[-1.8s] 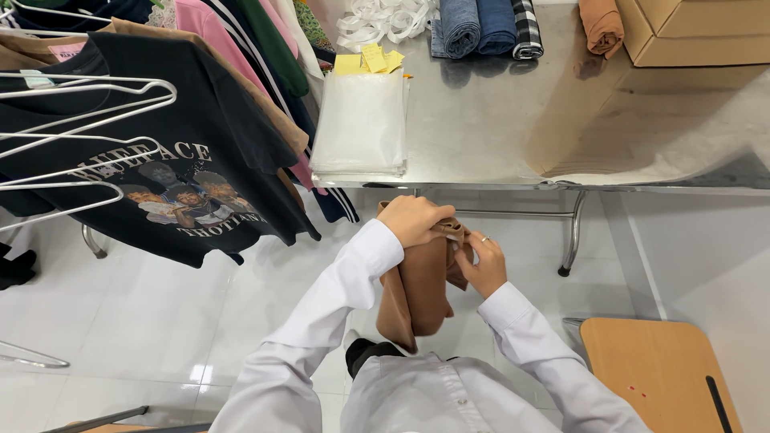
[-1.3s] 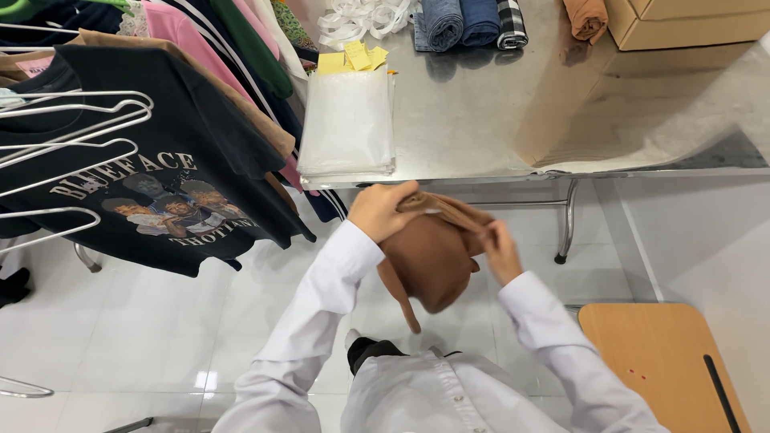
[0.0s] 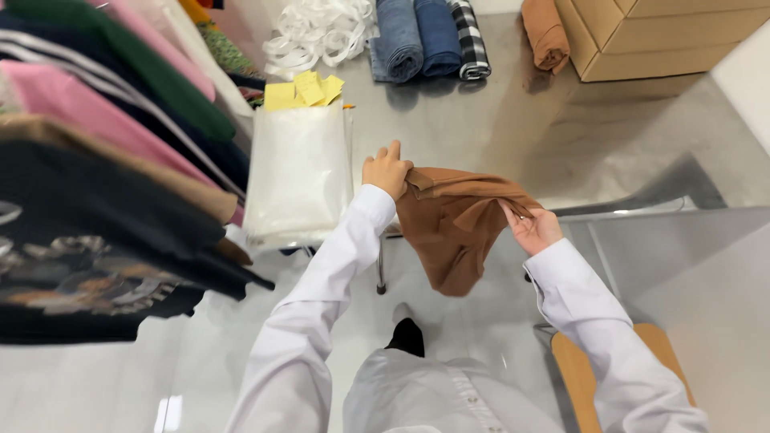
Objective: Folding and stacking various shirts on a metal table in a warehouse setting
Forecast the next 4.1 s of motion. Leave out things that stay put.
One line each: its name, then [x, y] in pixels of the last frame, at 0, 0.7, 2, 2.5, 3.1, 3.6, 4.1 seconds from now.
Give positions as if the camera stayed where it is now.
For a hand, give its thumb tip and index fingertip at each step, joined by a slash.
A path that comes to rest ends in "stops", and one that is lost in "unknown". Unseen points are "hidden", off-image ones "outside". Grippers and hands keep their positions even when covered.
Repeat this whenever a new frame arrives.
brown shirt: [457, 223] [459, 177] [464, 171] [463, 171] [465, 170] stops
left hand: [400, 181]/[407, 169] [428, 125]/[431, 115] [415, 121]/[411, 120] [445, 135]/[426, 135] [429, 143]/[433, 120] [435, 161]/[447, 141] [460, 152]/[449, 130]
right hand: [527, 201]/[516, 192] [511, 138]/[510, 132] [512, 114]/[508, 118] [497, 138]/[500, 132] [495, 134]/[491, 117] [506, 148]/[499, 137] [476, 138]/[467, 132]

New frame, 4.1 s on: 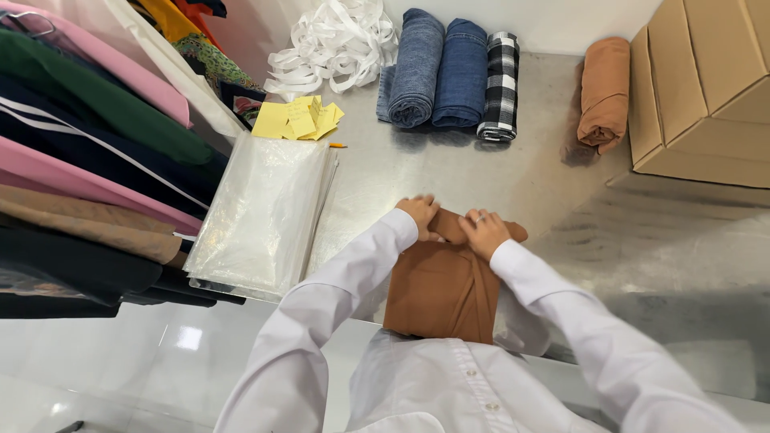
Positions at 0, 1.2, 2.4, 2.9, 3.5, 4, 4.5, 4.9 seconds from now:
brown shirt: [445, 272] [445, 287] [450, 280] [461, 251] [452, 247] [459, 246] [458, 257] [458, 269]
left hand: [439, 242]/[436, 209] [426, 270]/[429, 243] [435, 237]/[444, 219] [455, 183]/[454, 182] [448, 203]/[452, 170] [454, 220]/[454, 181] [443, 223]/[451, 196] [449, 240]/[456, 212]
right hand: [467, 227]/[457, 217] [475, 276]/[472, 247] [477, 242]/[470, 221] [480, 211]/[478, 174] [474, 213]/[469, 173] [467, 212]/[464, 177] [470, 225]/[463, 191] [472, 245]/[468, 207]

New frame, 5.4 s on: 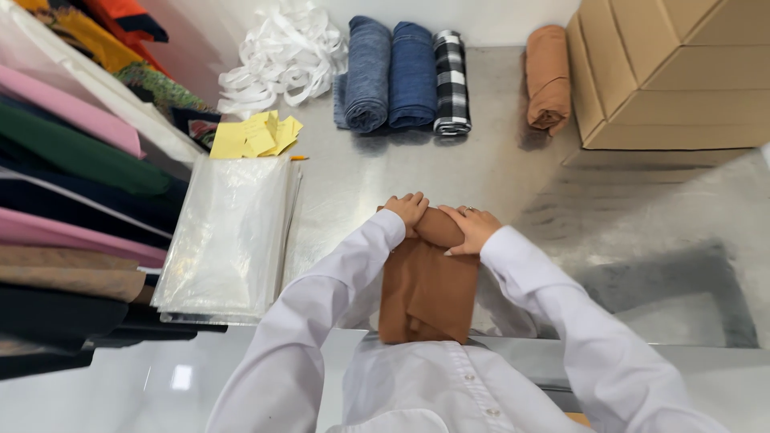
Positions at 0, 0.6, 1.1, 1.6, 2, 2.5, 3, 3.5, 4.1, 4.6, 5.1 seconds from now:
brown shirt: [431, 269] [435, 258] [434, 259] [437, 269] [431, 277] [426, 265] [425, 267] [514, 202] [541, 181] [525, 123] [535, 63]
left hand: [414, 236]/[423, 205] [429, 243]/[429, 206] [424, 260]/[429, 219] [422, 272]/[429, 235] [425, 265]/[431, 256] [413, 286]/[389, 272] [469, 271]/[437, 269] [540, 199]/[501, 203] [563, 178]/[522, 188] [541, 125]/[499, 137] [545, 65]/[508, 79]
right hand: [448, 255]/[441, 206] [454, 243]/[446, 206] [449, 258]/[442, 214] [445, 276]/[440, 226] [439, 295]/[432, 255] [437, 294]/[460, 256] [439, 298]/[451, 265] [546, 219]/[539, 204] [580, 190]/[575, 180] [557, 154]/[556, 149] [557, 129]/[548, 109]

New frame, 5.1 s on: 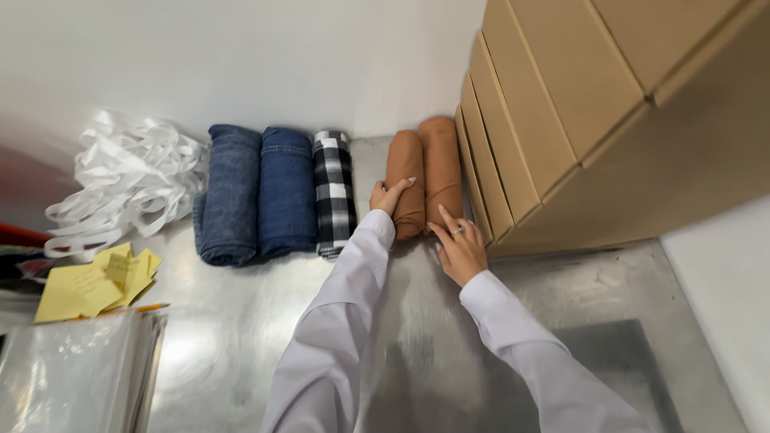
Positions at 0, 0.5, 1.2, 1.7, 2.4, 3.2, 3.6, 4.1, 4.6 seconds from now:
left hand: [418, 180]/[390, 183] [424, 164]/[400, 175] [401, 253]/[405, 249] outside outside outside outside outside outside
right hand: [444, 247]/[431, 226] [451, 257]/[454, 232] [482, 301]/[479, 283] outside outside outside outside outside outside

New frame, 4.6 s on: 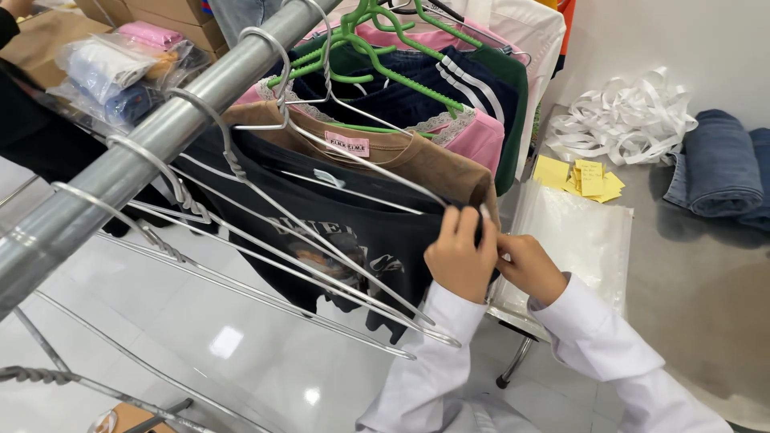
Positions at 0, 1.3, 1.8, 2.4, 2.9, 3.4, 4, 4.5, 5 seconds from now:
black graphic T-shirt: [343, 241] [448, 315] [498, 368] outside outside outside outside outside outside
left hand: [486, 217]/[477, 226] [398, 251]/[391, 255] [478, 299]/[455, 291] outside outside outside outside outside outside
right hand: [490, 257]/[487, 257] [449, 288]/[451, 269] [525, 384]/[525, 360] outside outside outside outside outside outside

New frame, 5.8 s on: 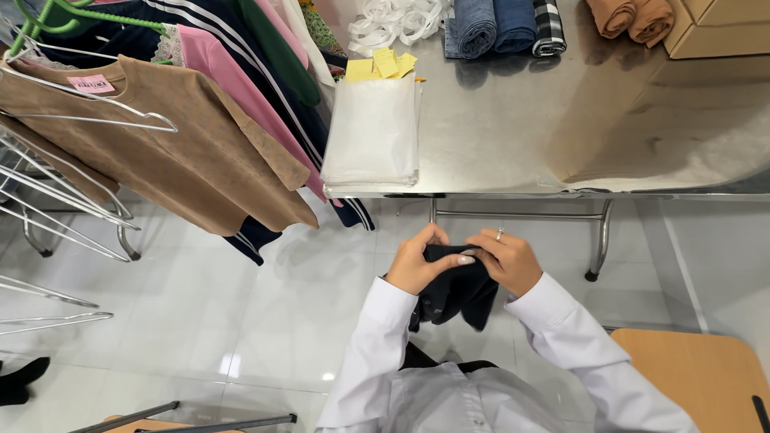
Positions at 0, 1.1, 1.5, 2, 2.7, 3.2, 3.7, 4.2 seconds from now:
black graphic T-shirt: [455, 286] [488, 283] [465, 287] [480, 274] [483, 277] [483, 277] [488, 263] [462, 251]
left hand: [465, 261]/[446, 248] [400, 293]/[391, 272] [378, 236]/[366, 230] [377, 218]/[367, 219] [405, 259]/[387, 258] [396, 236]/[381, 232] [388, 228]/[388, 224] [434, 213]/[436, 222]
right hand: [473, 245]/[467, 244] [591, 246]/[585, 241] [557, 274]/[548, 266] [573, 236]/[567, 228] [600, 220]/[595, 213] [600, 222]/[597, 214] [585, 246]/[575, 247] [498, 206]/[504, 203]

